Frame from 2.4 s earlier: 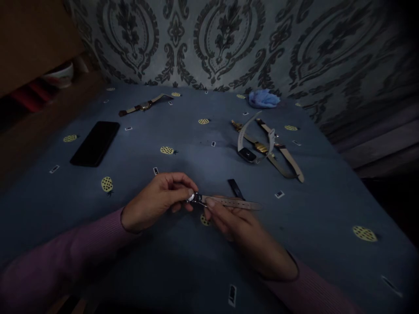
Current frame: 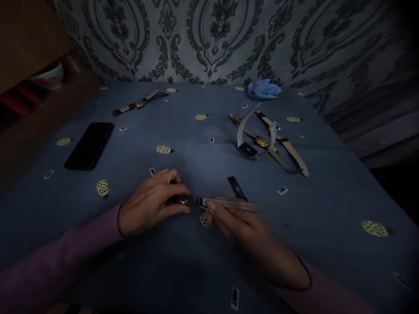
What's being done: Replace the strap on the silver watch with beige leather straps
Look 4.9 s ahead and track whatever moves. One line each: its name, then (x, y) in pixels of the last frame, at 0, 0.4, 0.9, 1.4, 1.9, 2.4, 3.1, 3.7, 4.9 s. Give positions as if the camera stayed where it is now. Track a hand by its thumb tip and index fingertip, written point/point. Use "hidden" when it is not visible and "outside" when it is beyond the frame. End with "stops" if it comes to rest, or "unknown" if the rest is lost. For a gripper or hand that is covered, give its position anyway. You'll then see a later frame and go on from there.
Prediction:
silver watch with leather strap: (186, 201) (184, 199) (187, 204) (187, 203) (186, 205) (185, 204) (186, 211) (182, 198) (183, 201)
thin metal spring bar tool: (203, 208) (197, 208) (198, 210) (197, 211) (198, 212) (202, 217) (213, 208) (211, 203) (205, 205)
left hand: (189, 208)/(191, 197) (189, 209)/(190, 194) (196, 208)/(195, 205) (194, 207)/(194, 205) (194, 208)/(193, 207) (191, 206)/(191, 205) (192, 212)/(195, 213) (183, 207)/(185, 187) (182, 205)/(189, 198)
right hand: (205, 199)/(208, 223) (197, 199)/(204, 223) (197, 200)/(204, 223) (199, 202)/(205, 226) (197, 203)/(202, 226) (202, 212)/(202, 235) (199, 217)/(206, 227) (198, 212)/(208, 223) (192, 213)/(212, 226)

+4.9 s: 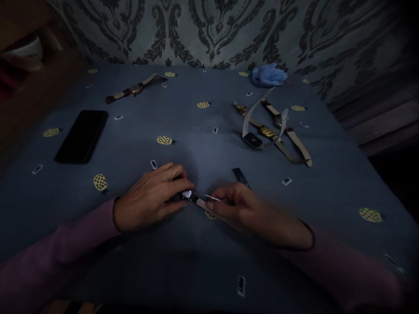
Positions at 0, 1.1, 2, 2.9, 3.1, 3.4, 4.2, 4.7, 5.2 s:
silver watch with leather strap: (189, 194) (188, 197) (187, 197) (188, 196) (190, 188) (193, 190) (192, 187) stops
thin metal spring bar tool: (213, 198) (211, 197) (209, 198) (220, 197) stops
left hand: (187, 199)/(194, 191) (188, 199)/(193, 195) (187, 198)/(192, 197) (188, 199)/(186, 200) (195, 190)/(191, 191) (196, 191)/(194, 191) stops
right hand: (200, 207)/(220, 219) (200, 207)/(216, 217) (199, 209)/(218, 217) (206, 206)/(216, 216) (209, 203)/(215, 212) (210, 204)/(216, 211) (208, 200)/(216, 213) (207, 200)/(218, 213) (207, 200)/(219, 212)

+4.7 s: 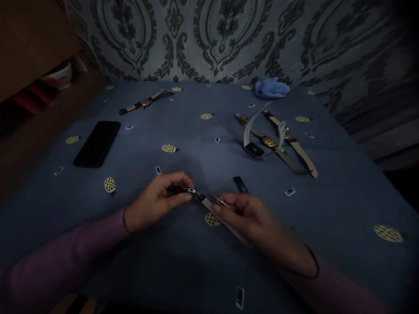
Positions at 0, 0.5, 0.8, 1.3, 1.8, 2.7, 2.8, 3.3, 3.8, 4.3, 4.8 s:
thin metal spring bar tool: (221, 201) (221, 202) (220, 201) (220, 202) (216, 205) (214, 205) (214, 203) (207, 202) (207, 203) (207, 203) (212, 197)
right hand: (206, 205)/(217, 219) (206, 206)/(218, 219) (206, 203)/(218, 219) (206, 203)/(220, 219) (204, 205)/(222, 224) (199, 207)/(219, 222) (198, 206)/(218, 221) (198, 209)/(216, 222) (199, 208)/(214, 221) (200, 207)/(214, 224) (208, 204)/(204, 200)

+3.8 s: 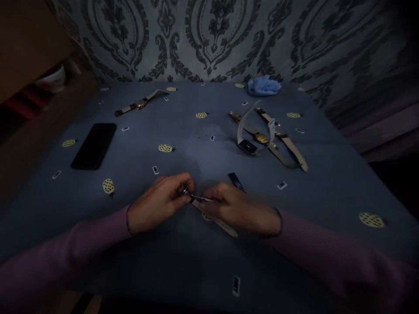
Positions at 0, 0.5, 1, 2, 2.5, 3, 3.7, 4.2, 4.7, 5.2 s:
thin metal spring bar tool: (204, 199) (204, 199) (208, 194) (203, 198) (201, 199) (199, 199) (197, 199) stops
right hand: (196, 205)/(210, 216) (197, 203)/(210, 219) (205, 200)/(201, 197) (210, 200)/(210, 214) (207, 199)/(208, 211) (204, 198)/(204, 207) (201, 202)/(202, 206) (204, 204)/(202, 207) (208, 206)/(206, 212) (208, 204)/(204, 211)

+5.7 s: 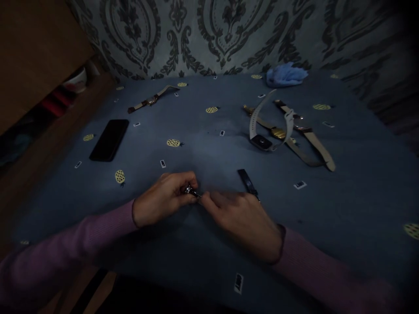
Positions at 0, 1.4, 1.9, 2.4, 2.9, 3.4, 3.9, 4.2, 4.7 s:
silver watch with leather strap: (189, 189) (186, 193) (187, 192) (187, 193) (191, 200) (188, 199) stops
thin metal spring bar tool: (199, 195) (198, 200) (196, 198) (197, 200) (197, 201) stops
left hand: (196, 196)/(197, 195) (187, 200)/(186, 203) (186, 197)/(179, 208) (186, 198)/(180, 209) (188, 197)/(179, 205) (188, 196)/(182, 208) (189, 199)/(184, 211) (189, 201)/(180, 216) (188, 200)/(186, 207)
right hand: (213, 198)/(210, 206) (219, 199)/(213, 213) (210, 206)/(207, 212) (215, 209)/(205, 212) (215, 207)/(208, 214) (213, 206)/(206, 216) (214, 208)/(208, 216) stops

